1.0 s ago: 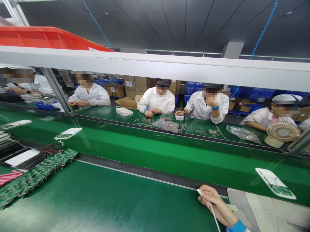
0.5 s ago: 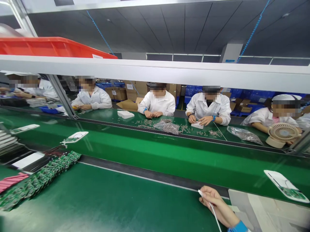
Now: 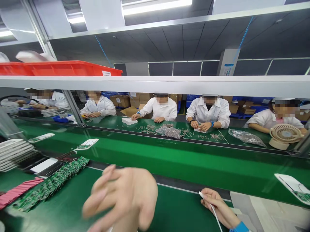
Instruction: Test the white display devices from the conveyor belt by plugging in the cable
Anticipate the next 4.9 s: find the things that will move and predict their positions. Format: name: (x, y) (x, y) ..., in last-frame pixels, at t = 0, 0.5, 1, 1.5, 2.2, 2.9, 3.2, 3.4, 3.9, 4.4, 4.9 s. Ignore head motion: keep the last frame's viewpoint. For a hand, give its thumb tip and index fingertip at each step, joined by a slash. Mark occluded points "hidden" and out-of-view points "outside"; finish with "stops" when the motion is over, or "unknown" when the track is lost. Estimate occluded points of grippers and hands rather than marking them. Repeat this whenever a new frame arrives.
left hand: (152, 152)/(133, 145) (168, 175)/(171, 172) (165, 185)/(169, 178) (178, 175)/(171, 180) (173, 185)/(173, 179) (170, 183)/(172, 181) (170, 184)/(172, 180) (170, 185)/(172, 180) (179, 186)/(173, 179) (181, 180)/(173, 178) (180, 185)/(173, 180)

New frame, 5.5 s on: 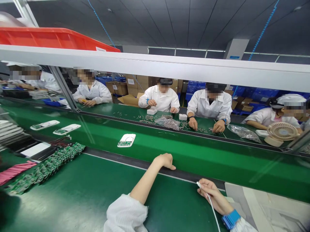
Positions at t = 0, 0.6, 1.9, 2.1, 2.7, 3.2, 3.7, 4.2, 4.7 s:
white cable with plug: (212, 205) (213, 206) (214, 209) (212, 210) (213, 214) (211, 213) (211, 213) (211, 214) (213, 215)
white display device: (126, 140) (136, 139) (136, 135) (148, 140) (198, 163) stops
left hand: (175, 169)/(171, 166) (142, 144)/(133, 138) (139, 142)/(135, 137) unknown

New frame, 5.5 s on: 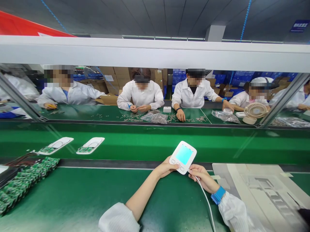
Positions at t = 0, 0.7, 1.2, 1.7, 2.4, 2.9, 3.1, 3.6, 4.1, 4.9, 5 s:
white cable with plug: (206, 197) (207, 197) (208, 198) (213, 198) (205, 197) (207, 199) (213, 201) (222, 208) (212, 196) (206, 193) (206, 194)
white display device: (183, 157) (183, 157) (183, 157) (193, 151) (185, 154) (191, 152) (198, 146) (195, 143) (194, 150) (220, 153) (220, 153)
white display device: (91, 146) (91, 146) (91, 146) (91, 146) (91, 146) (91, 146) (91, 146) (91, 146) (91, 146) (91, 146) (134, 149)
left hand: (180, 167)/(182, 157) (181, 167)/(184, 159) (181, 166)/(184, 159) (183, 164)/(187, 155) (183, 159)/(183, 154) (184, 157)/(185, 153) (178, 149)/(179, 145) (190, 151)/(189, 143) (202, 160)/(200, 153) (156, 140)/(150, 143) (154, 147)/(147, 150)
right hand: (190, 171)/(188, 170) (190, 171)/(189, 170) (191, 170)/(190, 170) (196, 166)/(193, 167) (190, 170)/(190, 172) (191, 169)/(193, 174) (191, 172)/(193, 177) (206, 185)/(204, 186) (209, 192)/(205, 194) (203, 191)/(201, 188) (203, 191)/(201, 188)

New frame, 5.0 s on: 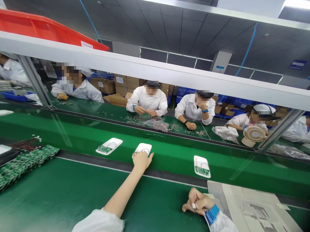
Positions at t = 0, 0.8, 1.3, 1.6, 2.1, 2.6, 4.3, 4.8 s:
white display device: (143, 150) (152, 147) (181, 163) (183, 165) (183, 165) (183, 165) (201, 166) (201, 165)
left hand: (153, 153)/(145, 155) (151, 153)/(149, 149) (173, 166)/(177, 168) (174, 167)/(177, 169) (174, 167)/(177, 169) (174, 167)/(177, 170) (178, 176)/(181, 181) (179, 175)/(182, 180)
right hand: (197, 206)/(194, 203) (192, 186)/(193, 190) (185, 182)/(184, 186) stops

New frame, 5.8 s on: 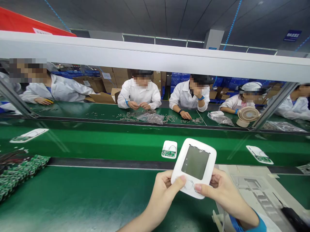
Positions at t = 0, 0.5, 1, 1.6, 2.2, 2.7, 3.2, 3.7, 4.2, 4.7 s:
white cable with plug: (224, 216) hidden hidden (219, 204) (207, 204) (210, 207) (209, 209) (193, 196) (194, 197) (198, 200)
white display device: (194, 168) (207, 182) (200, 171) (167, 142) (168, 145) (178, 147) stops
white display device: (170, 150) (170, 150) (170, 150) (170, 150) (170, 150) (204, 148) (211, 145) (168, 166) (164, 160) (167, 159)
left hand: (186, 177)/(191, 178) (189, 197)/(194, 188) (184, 184)/(191, 174) (157, 146)/(157, 145) (177, 148)/(170, 151) (212, 157)/(204, 152) (204, 149)/(202, 148) (167, 176)/(170, 168) (169, 174)/(173, 168) (171, 175)/(174, 169)
right hand: (195, 187)/(188, 171) (203, 207)/(192, 185) (205, 197)/(193, 191) (194, 181)/(193, 188) (195, 202)/(191, 205) (210, 210)/(201, 214) (195, 201)/(187, 204) (182, 179)/(182, 185) (181, 180)/(182, 188) (181, 181)/(183, 189)

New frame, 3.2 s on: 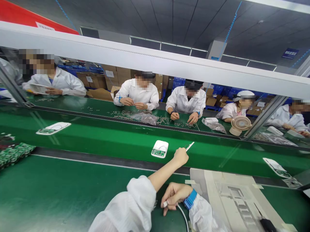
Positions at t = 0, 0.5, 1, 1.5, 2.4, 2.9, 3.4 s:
white cable with plug: (182, 213) (170, 199) (171, 200) (174, 203) (185, 194) hidden hidden
white display device: (189, 147) (124, 155) (128, 150) (133, 151) (150, 154) (152, 167) (154, 170)
left hand: (191, 154)/(189, 153) (148, 176)/(153, 169) (150, 175)/(155, 169) (151, 175)/(156, 170) (158, 170)/(168, 169) (157, 183)/(168, 173) (157, 186)/(167, 188)
right hand: (170, 204)/(162, 206) (162, 180)/(161, 187) (161, 182)/(162, 190) (161, 183)/(162, 191) (172, 175)/(166, 178) (175, 190)/(170, 182) (172, 190)/(169, 185)

